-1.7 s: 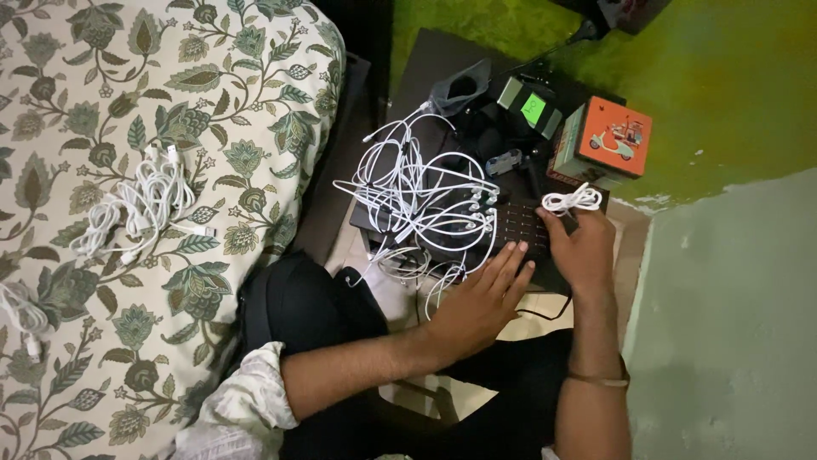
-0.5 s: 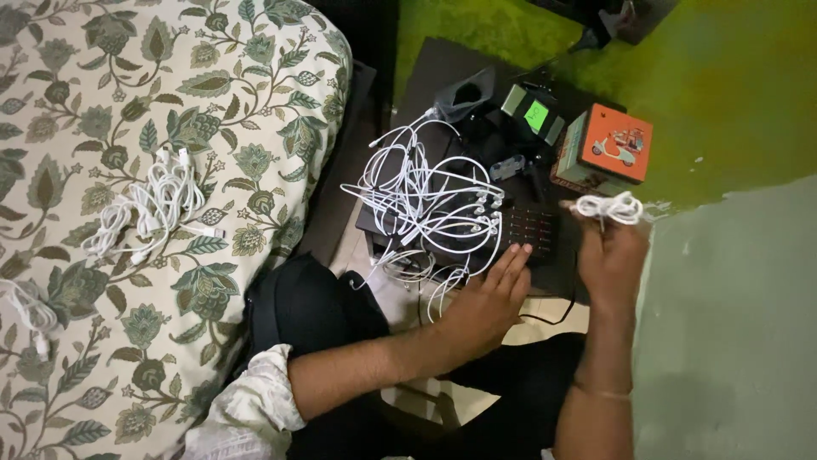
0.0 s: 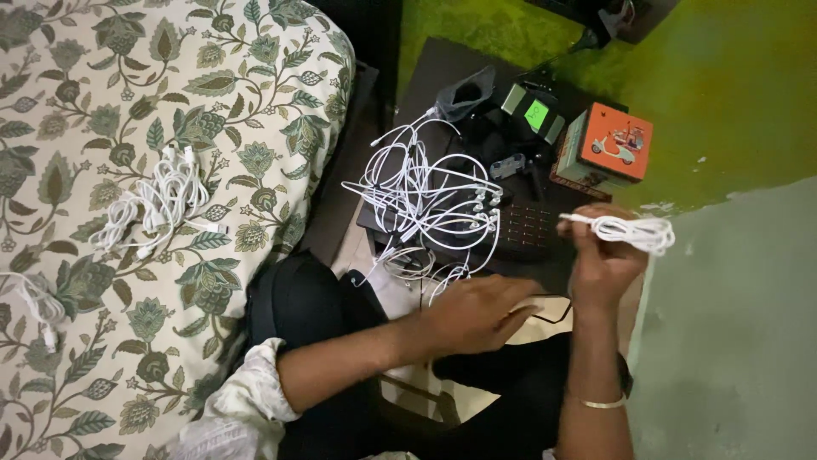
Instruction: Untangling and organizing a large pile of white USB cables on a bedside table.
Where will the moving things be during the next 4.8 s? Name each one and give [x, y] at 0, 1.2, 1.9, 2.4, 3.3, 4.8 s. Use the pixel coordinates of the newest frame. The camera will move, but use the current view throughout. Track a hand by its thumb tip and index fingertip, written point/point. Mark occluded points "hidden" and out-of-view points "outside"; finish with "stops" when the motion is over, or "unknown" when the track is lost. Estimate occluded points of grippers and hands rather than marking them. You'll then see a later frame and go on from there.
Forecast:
coiled white USB cable: [631, 231] [560, 207] [543, 203] [539, 201] [552, 192] [544, 186]
left hand: [531, 314]/[532, 282] [515, 337]/[525, 289] [512, 328]/[514, 277] stops
right hand: [575, 218]/[585, 210] [540, 214]/[546, 203] [531, 213]/[538, 200] [530, 216]/[538, 199] [564, 195]/[579, 175] [553, 200]/[565, 179]

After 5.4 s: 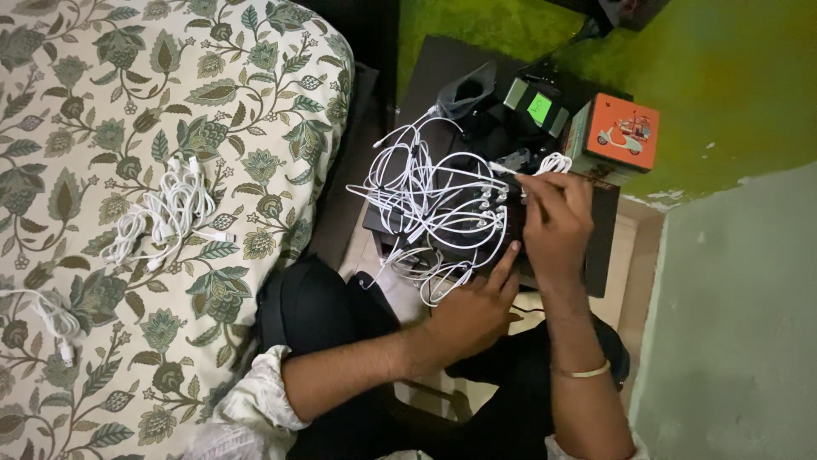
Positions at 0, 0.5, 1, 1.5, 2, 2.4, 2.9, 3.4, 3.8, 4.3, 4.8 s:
coiled white USB cable: hidden hidden hidden [155, 227] [105, 198] [52, 198] [268, 190] [493, 260] [536, 293] [536, 278] [495, 292]
left hand: [513, 319]/[509, 275] [518, 326]/[525, 282] [268, 189]/[229, 166] [184, 215]/[176, 212] [124, 211]/[97, 204] [83, 199]/[63, 197] [270, 196]/[253, 164] [468, 266]/[471, 222] [527, 296]/[531, 248] [518, 309]/[506, 253] [495, 305]/[484, 270]
right hand: [531, 192]/[527, 178] [584, 199]/[579, 178] [613, 208]/[609, 186] [604, 200]/[596, 183] [602, 197]/[601, 182] [595, 197]/[600, 179] [588, 196]/[592, 178] [543, 218]/[555, 206] [538, 234]/[541, 223] [534, 241]/[540, 229] [506, 254]/[525, 240]

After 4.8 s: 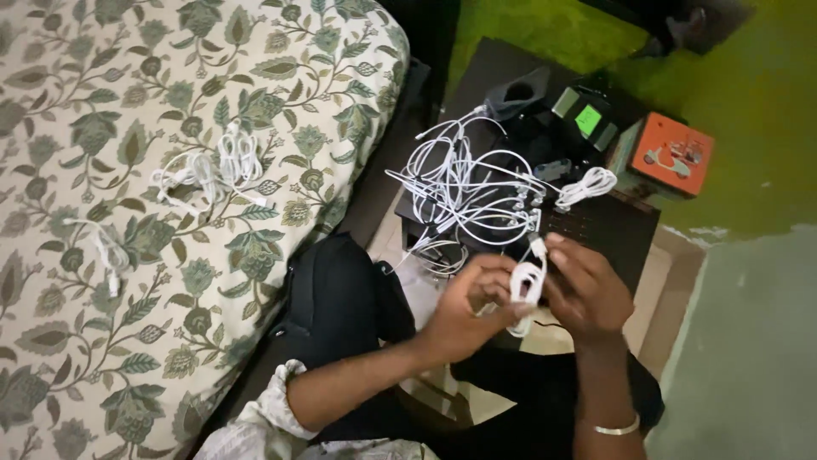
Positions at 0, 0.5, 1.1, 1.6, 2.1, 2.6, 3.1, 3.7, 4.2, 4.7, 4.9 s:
coiled white USB cable: [525, 294] [242, 134] [236, 162] stops
coiled white USB cable: [246, 157] [246, 157] [195, 174] [98, 177] [453, 230] [521, 225] [560, 239] [570, 247] [551, 211] [565, 223] [556, 222]
coiled white USB cable: [230, 156] [208, 168] [182, 183] [84, 186] [448, 259] [495, 277] [496, 285] [494, 291] [495, 269] [497, 282] [501, 286]
left hand: [521, 310]/[513, 274] [258, 158]/[216, 135] [196, 182]/[182, 181] [61, 204]/[90, 184] [388, 191]/[411, 193] [489, 205]/[496, 216] [487, 223]/[501, 211] [504, 239]/[517, 237] [503, 259]/[511, 204] [504, 291]/[531, 220] [505, 280]/[527, 215]
right hand: [538, 261]/[561, 248] [581, 243]/[605, 229] [582, 239]/[594, 228] [563, 240]/[575, 218] [506, 279]/[528, 251] [553, 263]/[573, 242] [592, 234]/[592, 224] [607, 239]/[610, 232] [571, 234]/[575, 226] [588, 226]/[593, 219] [577, 218]/[581, 210]

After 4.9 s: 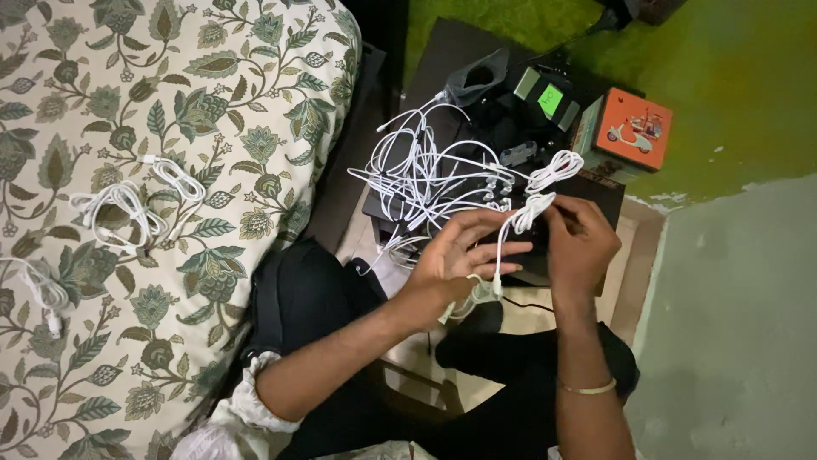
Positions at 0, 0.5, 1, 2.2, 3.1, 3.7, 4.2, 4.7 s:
coiled white USB cable: [531, 211] [524, 194] [526, 198] [516, 193] stops
coiled white USB cable: [479, 291] [490, 272] [486, 274] [491, 275] [498, 279] stops
left hand: [482, 284]/[500, 213] [458, 270]/[474, 206] [468, 265]/[476, 215] [453, 276]/[479, 221] [466, 275]/[483, 222] [462, 273]/[481, 220] [466, 271]/[482, 221] [469, 272]/[484, 221]
right hand: [551, 205]/[555, 196] [535, 200]/[542, 194] [543, 201]/[548, 195] [534, 199]/[538, 194] stops

